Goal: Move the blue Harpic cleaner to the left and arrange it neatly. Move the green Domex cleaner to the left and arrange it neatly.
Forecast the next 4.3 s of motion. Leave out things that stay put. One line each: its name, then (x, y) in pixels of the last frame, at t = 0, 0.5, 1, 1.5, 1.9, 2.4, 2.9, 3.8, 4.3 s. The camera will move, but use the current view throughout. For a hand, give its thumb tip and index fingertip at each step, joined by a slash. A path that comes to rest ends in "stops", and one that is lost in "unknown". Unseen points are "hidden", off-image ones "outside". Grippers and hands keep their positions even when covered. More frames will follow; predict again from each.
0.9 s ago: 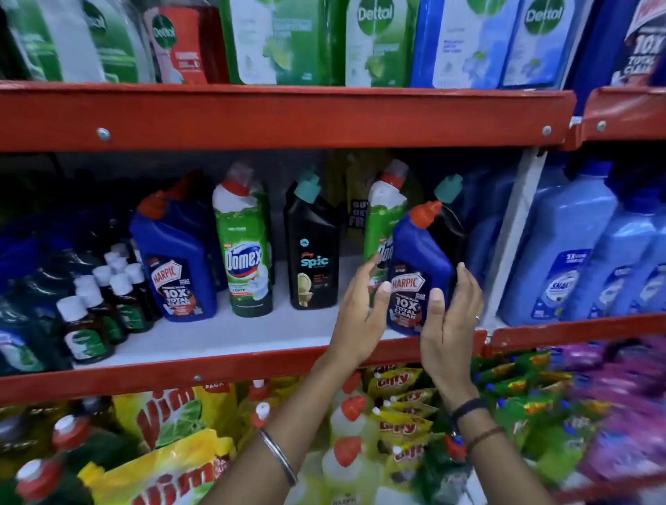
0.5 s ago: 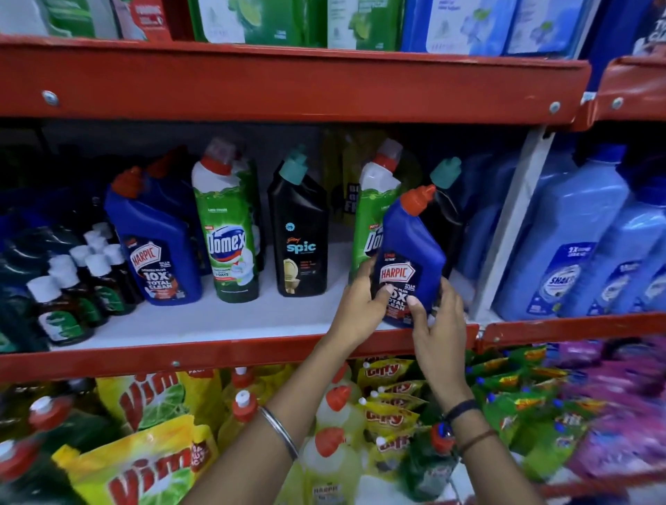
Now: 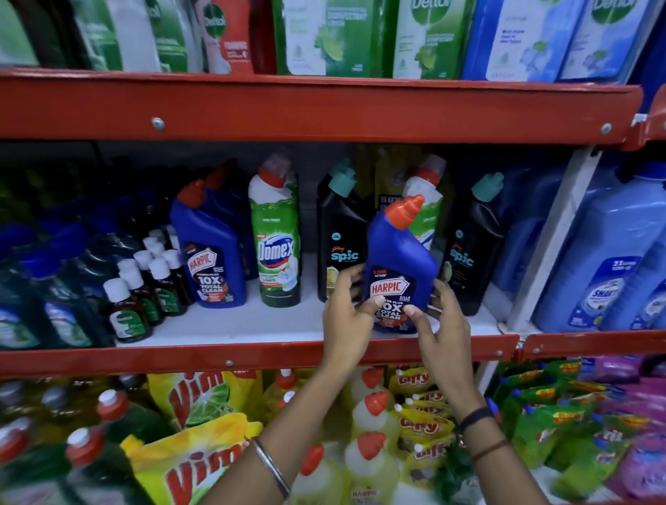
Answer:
blue Harpic cleaner bottle: (399, 269) (252, 267) (200, 269) (190, 270) stops
green Domex cleaner bottle: (425, 210) (425, 210) (425, 210) (425, 210) (425, 210) (415, 229) (412, 235) (271, 252) (274, 251)
left hand: (379, 298)/(368, 268) (236, 296)/(219, 269) (177, 300)/(160, 268) (180, 300)/(161, 275) (343, 286)/(343, 264) (401, 276)/(401, 246) (394, 274)/(381, 241) (262, 295)/(244, 264) (261, 295)/(242, 261)
right hand: (408, 303)/(422, 278) (263, 300)/(280, 273) (206, 300)/(227, 276) (225, 299)/(237, 279) (398, 280)/(398, 275) (422, 273)/(422, 251) (410, 274)/(421, 256) (279, 291)/(290, 271) (281, 290)/(297, 271)

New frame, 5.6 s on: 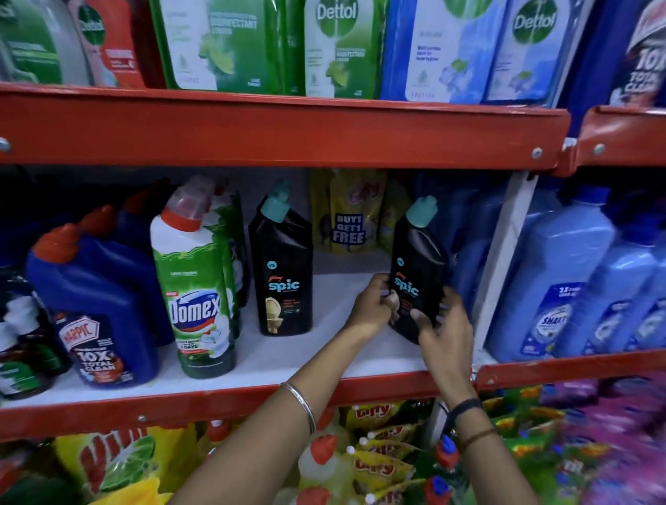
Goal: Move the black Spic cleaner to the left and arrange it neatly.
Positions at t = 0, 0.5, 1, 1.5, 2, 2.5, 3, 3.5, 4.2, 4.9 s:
blue Harpic cleaner bottle: (92, 312) (92, 312) (92, 312) (92, 312) (92, 312) (92, 312) (92, 312) (92, 312) (90, 312) (109, 310)
black Spic cleaner bottle: (418, 273) (345, 280) (288, 289) (283, 293) stops
left hand: (390, 295)/(392, 281) (319, 312)/(314, 285) (261, 325)/(243, 285) (242, 327)/(240, 294) unknown
right hand: (415, 311)/(436, 287) (352, 324)/(365, 292) (298, 328)/(305, 295) (321, 316)/(309, 300) (322, 318)/(304, 302) (317, 335)/(304, 316) (204, 328)/(201, 303) (200, 326)/(184, 314) (77, 365)/(127, 317) (106, 330)/(146, 312)

